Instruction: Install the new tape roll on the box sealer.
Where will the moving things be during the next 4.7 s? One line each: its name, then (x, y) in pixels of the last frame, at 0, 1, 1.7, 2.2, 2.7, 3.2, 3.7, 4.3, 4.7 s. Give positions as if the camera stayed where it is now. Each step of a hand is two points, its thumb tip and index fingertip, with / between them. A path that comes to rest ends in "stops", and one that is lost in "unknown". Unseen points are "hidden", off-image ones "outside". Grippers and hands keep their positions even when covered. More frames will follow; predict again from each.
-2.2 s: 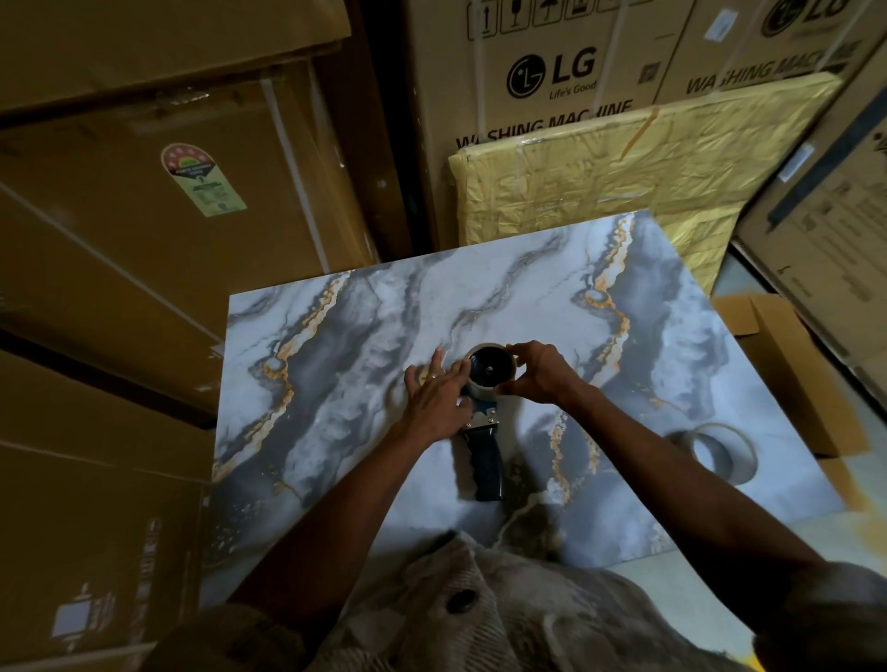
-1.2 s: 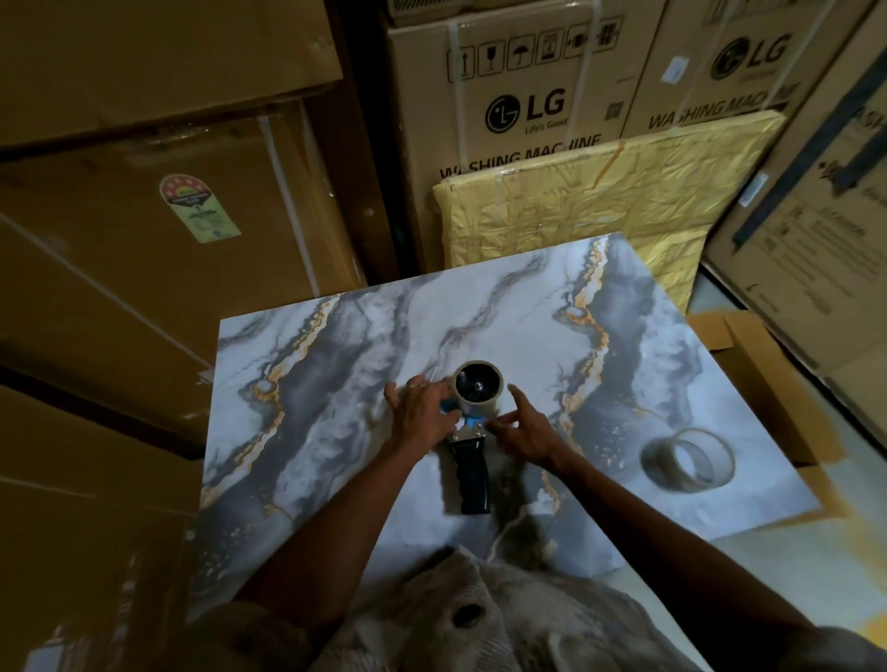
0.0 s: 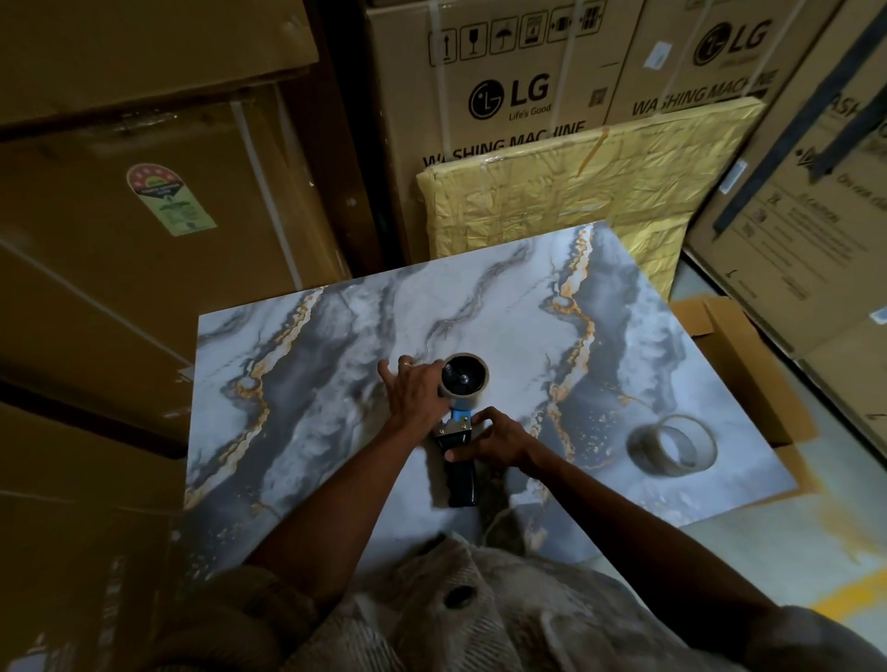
left hand: (444, 400)/(441, 372) (446, 396)/(436, 391) (437, 400)/(437, 402) (442, 395)/(437, 389) (443, 398)/(437, 394) (439, 400)/(438, 407) (435, 403)/(437, 411) (434, 409)/(430, 411) (429, 412)/(432, 413)

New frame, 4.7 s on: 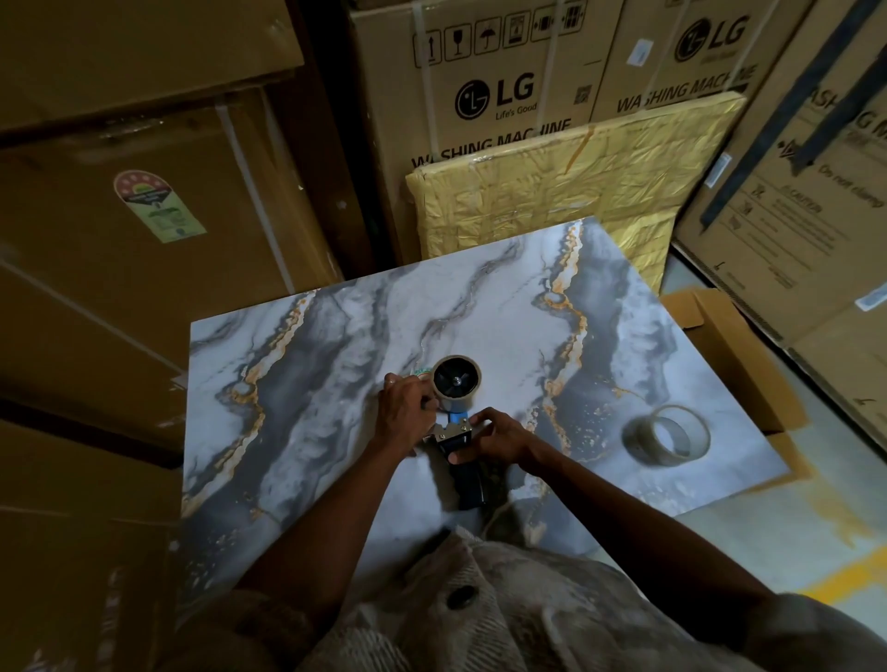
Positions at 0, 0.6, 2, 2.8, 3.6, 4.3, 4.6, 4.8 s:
full roll of clear tape: (456, 378) (453, 378) (451, 378) (439, 380) stops
right hand: (448, 464)/(469, 431) (449, 462)/(468, 433) (449, 463)/(468, 433) (459, 449)/(470, 431) stops

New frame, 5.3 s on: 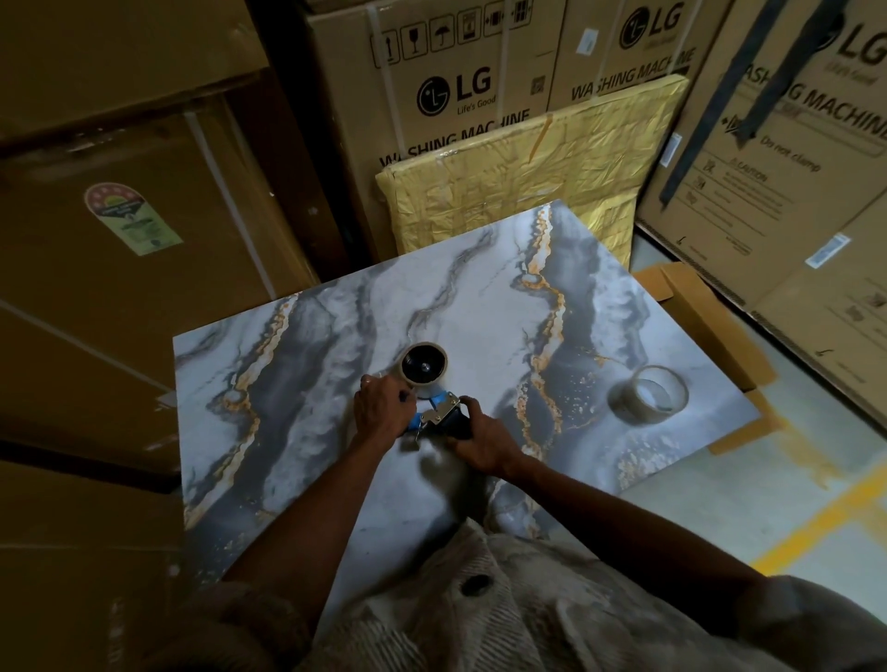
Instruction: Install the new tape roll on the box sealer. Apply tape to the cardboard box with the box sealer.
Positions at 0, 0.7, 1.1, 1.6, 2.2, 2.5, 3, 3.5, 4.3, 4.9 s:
tape dispenser with black handle: (439, 413) (439, 414) (441, 413) (449, 406) (452, 404) (441, 410) (438, 406) (450, 414) (457, 413) (470, 387)
full roll of clear tape: (423, 366) (425, 367) (425, 368) (444, 358) (443, 358) (443, 358) (451, 361) (453, 366) (454, 369) (474, 334)
left hand: (407, 394)/(405, 397) (408, 416)/(407, 412) (402, 425)/(402, 418) (392, 447)/(397, 438) (384, 431)/(396, 424) (385, 428)/(402, 412) (391, 432)/(404, 421) (384, 435)/(400, 425) (373, 435)/(397, 424) (392, 442)/(405, 436)
right hand: (444, 440)/(461, 402) (442, 438)/(462, 408) (444, 438)/(463, 408) (459, 426)/(480, 400) (460, 430)/(478, 402) (447, 431)/(445, 382) (443, 433)/(454, 423) (449, 426)/(470, 399) (467, 431)/(458, 449) (465, 411)/(470, 419)

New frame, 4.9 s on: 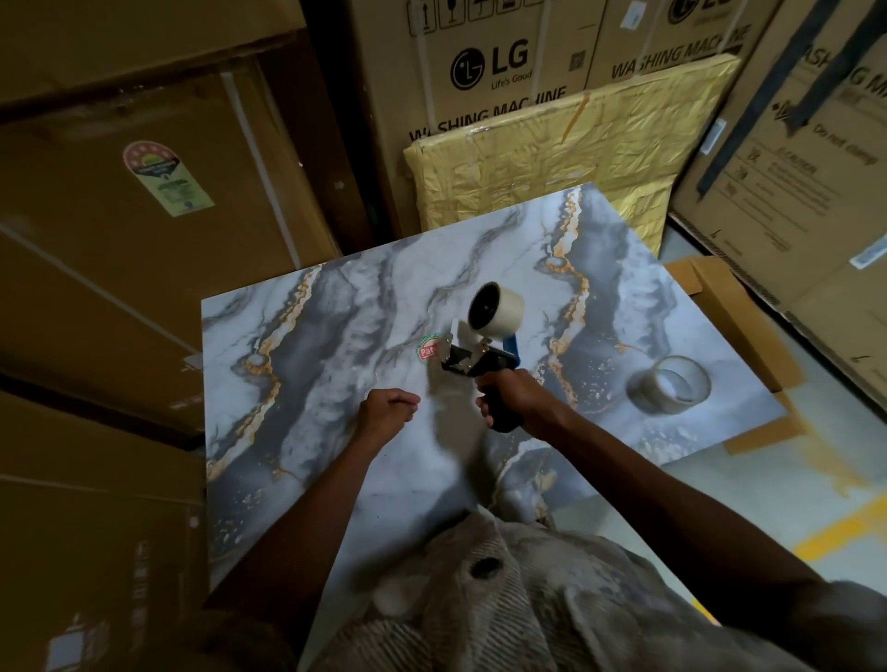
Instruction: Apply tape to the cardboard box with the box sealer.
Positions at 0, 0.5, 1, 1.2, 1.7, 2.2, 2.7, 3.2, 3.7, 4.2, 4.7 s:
tape dispenser with black handle: (488, 363) (479, 391) (483, 400) (483, 402) (490, 417) (498, 405) (497, 393) (496, 419) (495, 433) (513, 463) (511, 464)
full roll of clear tape: (495, 310) (469, 343) (470, 352) (471, 354) (474, 369) (493, 352) (498, 336) (483, 372) (483, 385) (498, 415) (493, 417)
left hand: (407, 413)/(420, 408) (409, 428)/(425, 420) (424, 435)/(429, 431) (431, 445)/(426, 431) (455, 449)/(438, 406) (465, 451)/(422, 392) (467, 436)/(452, 391) (466, 444)/(448, 399) (464, 446)/(450, 401) (471, 451)/(456, 384) (477, 482)/(451, 406)
right hand: (482, 386)/(486, 395) (480, 416)/(488, 417) (474, 424)/(499, 436) (473, 430)/(496, 436) (484, 451)/(507, 453) (489, 432)/(504, 445) (495, 415)/(505, 424) (497, 448)/(507, 444) (491, 464)/(512, 468) (511, 497)/(537, 500) (512, 499)/(515, 500)

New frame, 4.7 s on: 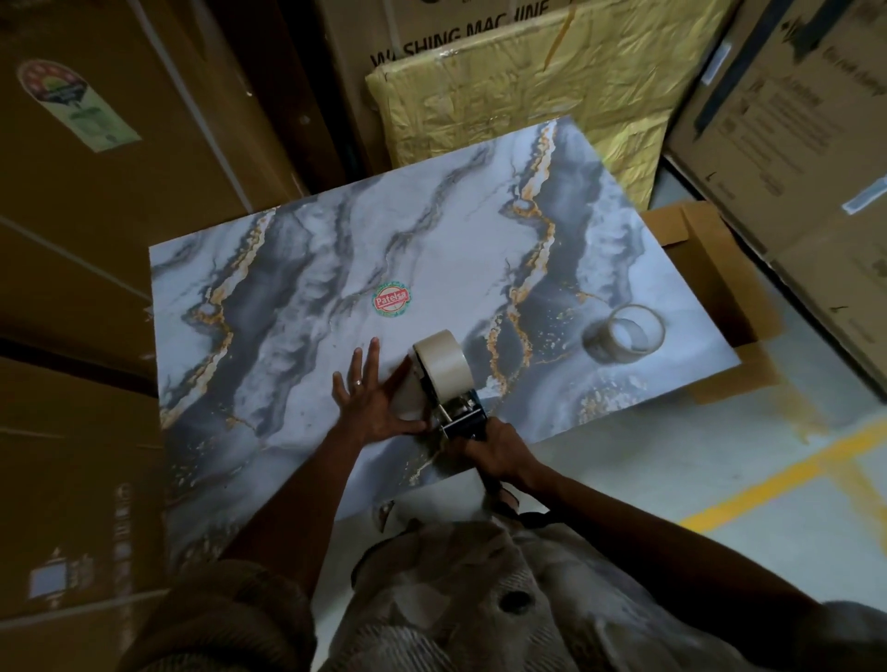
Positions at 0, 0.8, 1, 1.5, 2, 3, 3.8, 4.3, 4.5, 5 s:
tape dispenser with black handle: (459, 412) (460, 408) (465, 414) (492, 464) (496, 477) (501, 486) (513, 513) (513, 519) (509, 515) (502, 521)
full roll of clear tape: (442, 366) (443, 359) (446, 365) (478, 414) (483, 428) (485, 434) (492, 461) (493, 465) (490, 462) (481, 468)
left hand: (426, 429)/(404, 355) (436, 450)/(409, 365) (432, 454)/(407, 366) (417, 435)/(423, 371) (439, 476)/(438, 423) (435, 503)/(426, 417) (426, 505)/(444, 425) stops
right hand: (455, 444)/(462, 446) (456, 439)/(474, 433) (463, 444)/(484, 436) (488, 495)/(507, 492) (478, 514)/(482, 507) (495, 526)/(496, 528) (513, 565)/(513, 553) (512, 575)/(512, 576) (505, 572)/(515, 584) (497, 568)/(493, 566)

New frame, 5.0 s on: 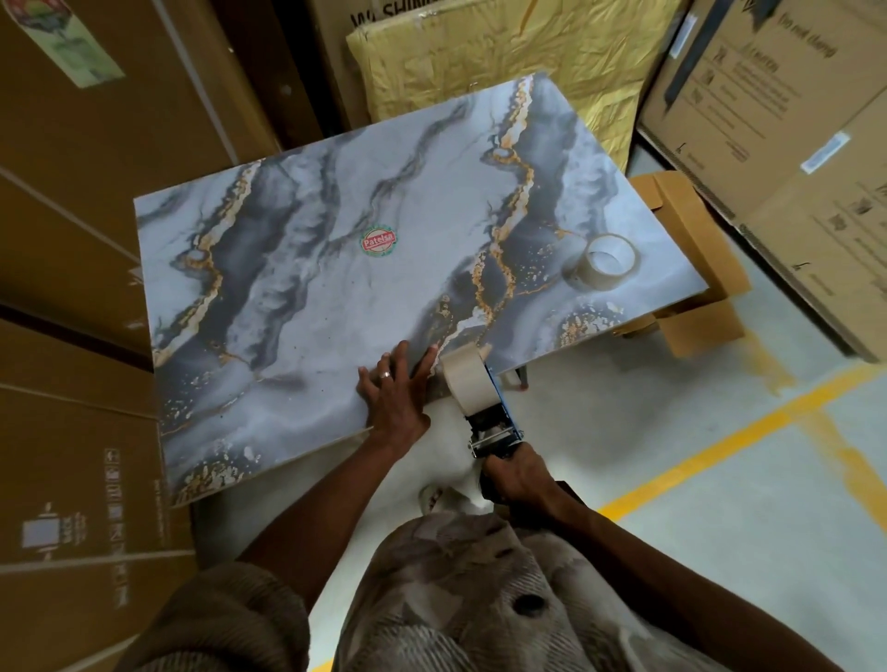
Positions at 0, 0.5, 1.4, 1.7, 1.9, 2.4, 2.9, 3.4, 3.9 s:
tape dispenser with black handle: (491, 427) (489, 429) (492, 419) (501, 398) (509, 383) (513, 361) (511, 356) (500, 354) (498, 353)
full roll of clear tape: (470, 380) (476, 382) (478, 365) (489, 335) (494, 319) (536, 296) (535, 297) (521, 299) (520, 298)
left hand: (414, 423)/(430, 347) (416, 424)/(432, 348) (424, 430)/(430, 351) (433, 429)/(424, 359) (433, 431)/(423, 366) (439, 375)/(432, 323) (430, 384)/(439, 342) (437, 389)/(443, 349) (434, 383)/(440, 369)
right hand: (487, 463)/(484, 471) (482, 468)/(495, 469) (488, 469)/(501, 480) (492, 438)/(492, 452) (501, 416)/(505, 434) (518, 376)/(511, 405) (517, 370)/(507, 395) (506, 367)/(497, 395) (505, 362)/(494, 389)

